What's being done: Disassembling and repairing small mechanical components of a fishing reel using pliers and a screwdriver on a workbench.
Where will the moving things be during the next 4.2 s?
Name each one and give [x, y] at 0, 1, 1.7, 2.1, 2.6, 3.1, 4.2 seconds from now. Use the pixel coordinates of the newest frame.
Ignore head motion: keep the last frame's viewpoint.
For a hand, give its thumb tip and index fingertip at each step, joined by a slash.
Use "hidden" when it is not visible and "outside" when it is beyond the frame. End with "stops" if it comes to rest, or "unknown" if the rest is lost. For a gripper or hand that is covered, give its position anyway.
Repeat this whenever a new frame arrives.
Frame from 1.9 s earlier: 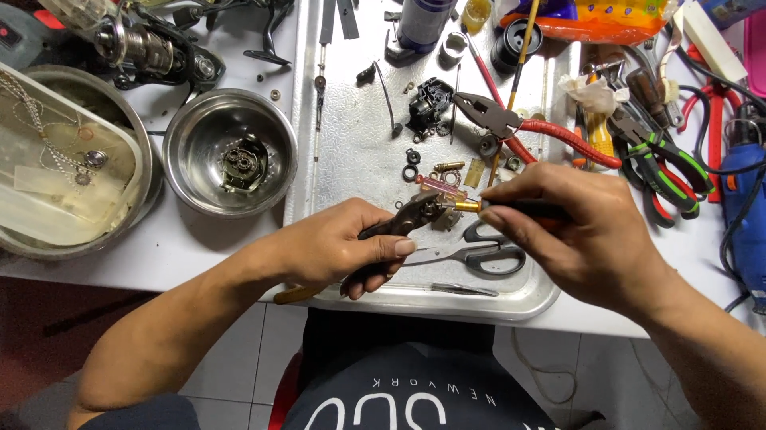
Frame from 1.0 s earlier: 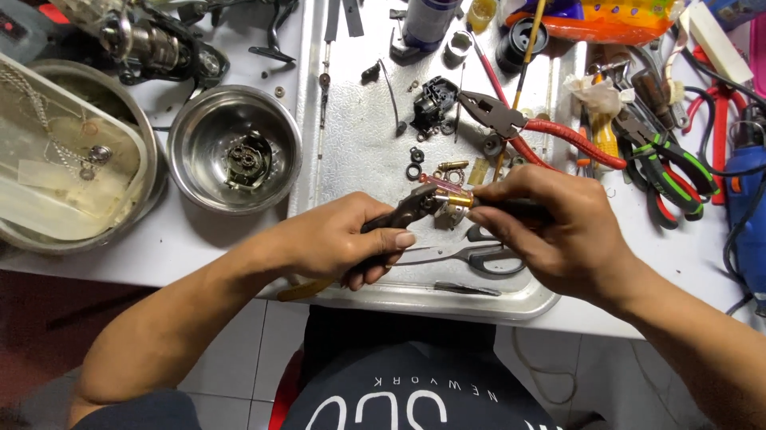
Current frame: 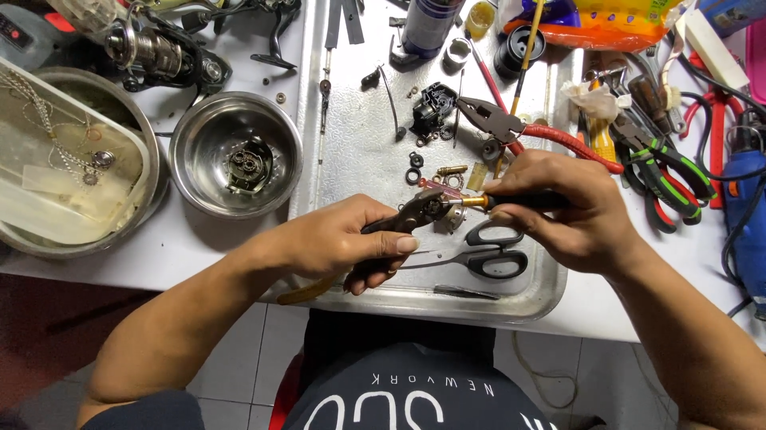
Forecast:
dark pliers with yellow handles: [394, 226] [388, 222] [393, 230] [400, 245] [397, 224] [397, 230] [404, 247]
black and orange screwdriver with gold tip: [517, 201] [503, 209] [488, 194] [487, 206] [496, 191] [499, 196] [492, 211]
small round metal reel part: [436, 204] [437, 198] [442, 212] [449, 234] [448, 207] [450, 210] [454, 231]
left hand: [417, 245]/[386, 265] [412, 236]/[379, 258] [415, 250]/[380, 264] [421, 269]/[390, 282] [420, 244]/[386, 261] [424, 248]/[386, 264] [431, 267]/[404, 292]
right hand: [497, 214]/[489, 191] [474, 219]/[482, 202] [434, 217]/[487, 196] [458, 233]/[473, 214] [457, 225]/[484, 193] [449, 224]/[502, 188] [463, 236]/[484, 221]

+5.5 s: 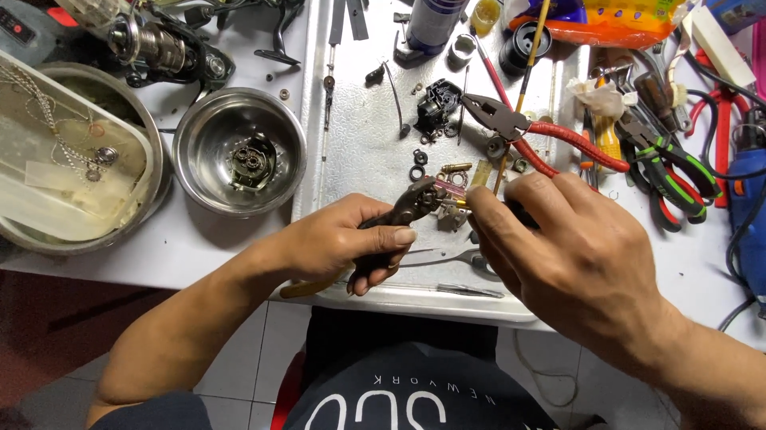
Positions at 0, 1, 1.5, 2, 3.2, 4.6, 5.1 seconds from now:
black and orange screwdriver with gold tip: [509, 210] [493, 203] [502, 194] [499, 189] [508, 191] [507, 192] [499, 194]
right hand: [473, 215]/[475, 191] [463, 212]/[457, 187] [498, 179]/[467, 181] [470, 183]/[462, 176] [476, 185]/[468, 176] [462, 191]/[479, 181] [475, 183]/[483, 195]

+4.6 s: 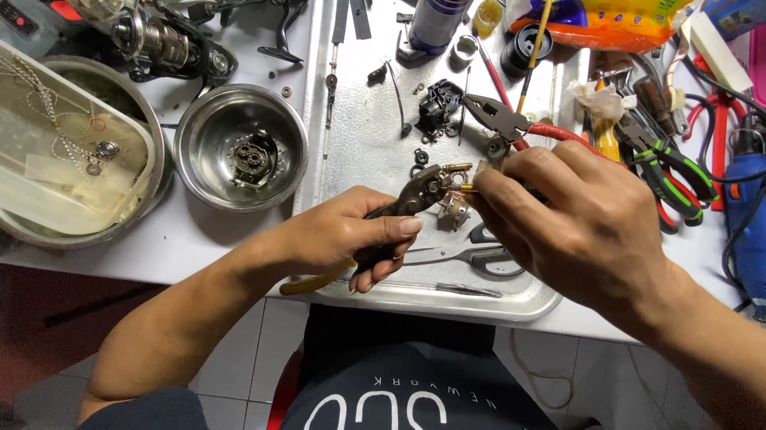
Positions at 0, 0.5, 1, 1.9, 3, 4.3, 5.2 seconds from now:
black and orange screwdriver with gold tip: [509, 190] [500, 192] [508, 175] [506, 173] [494, 193] [498, 201] [470, 196]
small round metal reel part: [434, 186] [439, 192] [436, 191] [433, 193] [434, 187] [438, 181] [424, 171]
left hand: [417, 229]/[396, 255] [424, 230]/[393, 254] [417, 230]/[389, 255] [418, 228]/[390, 250] [413, 226]/[387, 252] [432, 216]/[406, 245] [424, 203]/[400, 234]
right hand: [464, 188]/[481, 179] [477, 181]/[485, 193] [465, 188]/[479, 179] [472, 163]/[483, 179] [465, 195]/[486, 192] [483, 180]/[476, 177] [464, 174]/[453, 173]

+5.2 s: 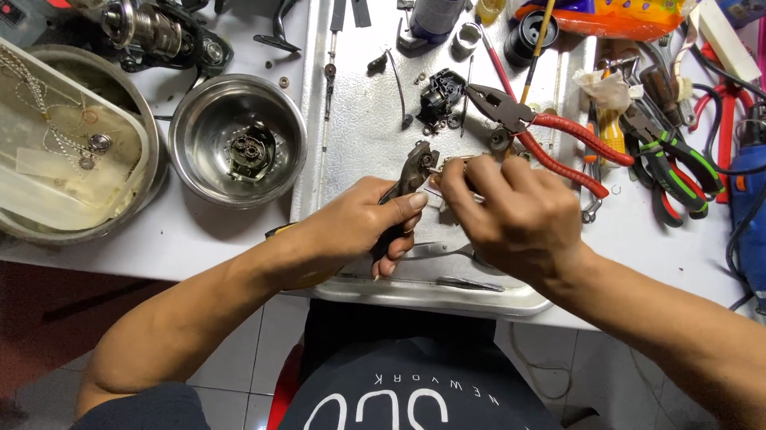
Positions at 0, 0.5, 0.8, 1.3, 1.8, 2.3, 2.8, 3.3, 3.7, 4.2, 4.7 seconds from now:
dark pliers with yellow handles: [397, 195] [396, 194] [399, 191] [402, 190] [403, 194] [406, 196] [411, 200] [409, 198] [410, 199] [391, 202] [403, 211]
black and orange screwdriver with gold tip: [475, 189] [479, 184] [482, 181] [487, 184] [480, 186] [471, 178] [488, 170] [510, 177] [495, 178] [568, 129] [482, 213]
small round metal reel part: [427, 162] [426, 156] [429, 150] [430, 152] [433, 156] [436, 158] [444, 160] [441, 161] [443, 164] [417, 169] [433, 182]
left hand: [428, 196]/[403, 228] [429, 196]/[406, 228] [430, 191]/[405, 227] [426, 184]/[414, 224] [430, 195]/[416, 231] [431, 198]/[418, 236] [441, 199]/[428, 241] [434, 197]/[422, 240] [437, 208]/[424, 236] [415, 205]/[403, 253] [428, 219]/[411, 260]
right hand: [469, 165]/[458, 165] [438, 177]/[446, 181] [446, 171]/[449, 175] [449, 165]/[438, 175] [442, 166]/[443, 154] [439, 172]/[437, 163] [450, 154]/[464, 160] [449, 174]/[477, 161] [454, 165]/[462, 175] [527, 126]/[532, 154] [447, 200]/[452, 180]

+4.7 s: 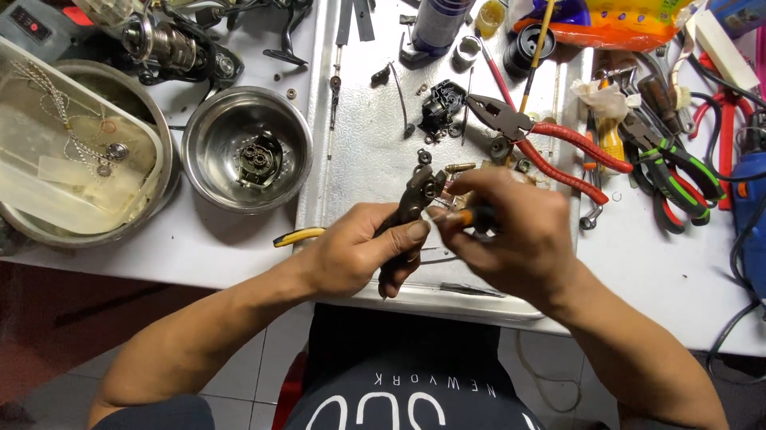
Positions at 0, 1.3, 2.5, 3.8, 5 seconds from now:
dark pliers with yellow handles: [402, 215] [393, 212] [383, 225] [396, 198] [390, 205]
black and orange screwdriver with gold tip: [479, 217] [502, 185] [482, 223] [463, 199] [470, 207]
small round metal reel part: [431, 188] [415, 186] [412, 201] [425, 165] [419, 179]
left hand: [427, 223]/[410, 263] [409, 222]/[393, 259] [402, 242]/[382, 270] [419, 201]/[396, 231] [413, 216]/[388, 250]
right hand: [446, 205]/[449, 185] [466, 183]/[471, 194] [469, 229]/[447, 199] [454, 200]/[434, 160] [441, 187]/[447, 189]

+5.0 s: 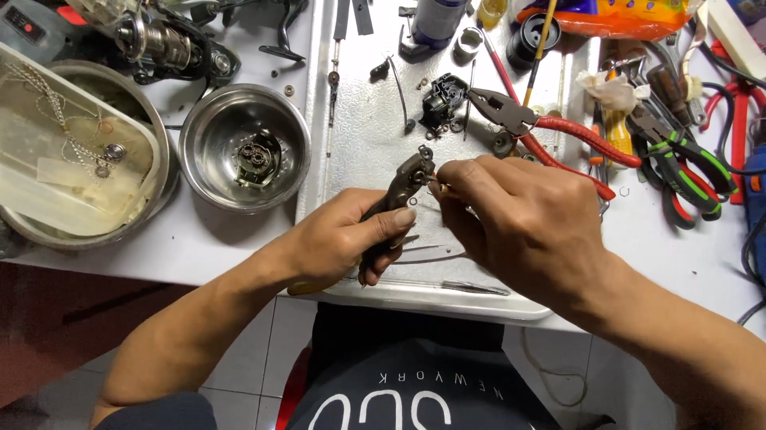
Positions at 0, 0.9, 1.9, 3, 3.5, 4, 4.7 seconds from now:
dark pliers with yellow handles: [390, 203] [388, 202] [393, 213] [390, 214] [396, 224] [405, 219] [402, 217]
black and orange screwdriver with gold tip: [473, 205] [433, 227] [495, 216] [497, 214] [509, 229] [498, 211] [501, 210]
small round metal reel part: [420, 177] [412, 169] [420, 187] [426, 188] [437, 221] stops
left hand: [413, 215]/[388, 249] [408, 207]/[392, 238] [412, 232]/[389, 258] [412, 228]/[384, 255] [390, 226]/[384, 211] [392, 203]/[387, 203] [387, 200]/[380, 202]
right hand: [442, 184]/[448, 187] [424, 193]/[423, 178] [446, 196]/[447, 180] [480, 215]/[472, 201] [501, 234]/[502, 217] [454, 227]/[456, 220] [460, 226]/[456, 208]

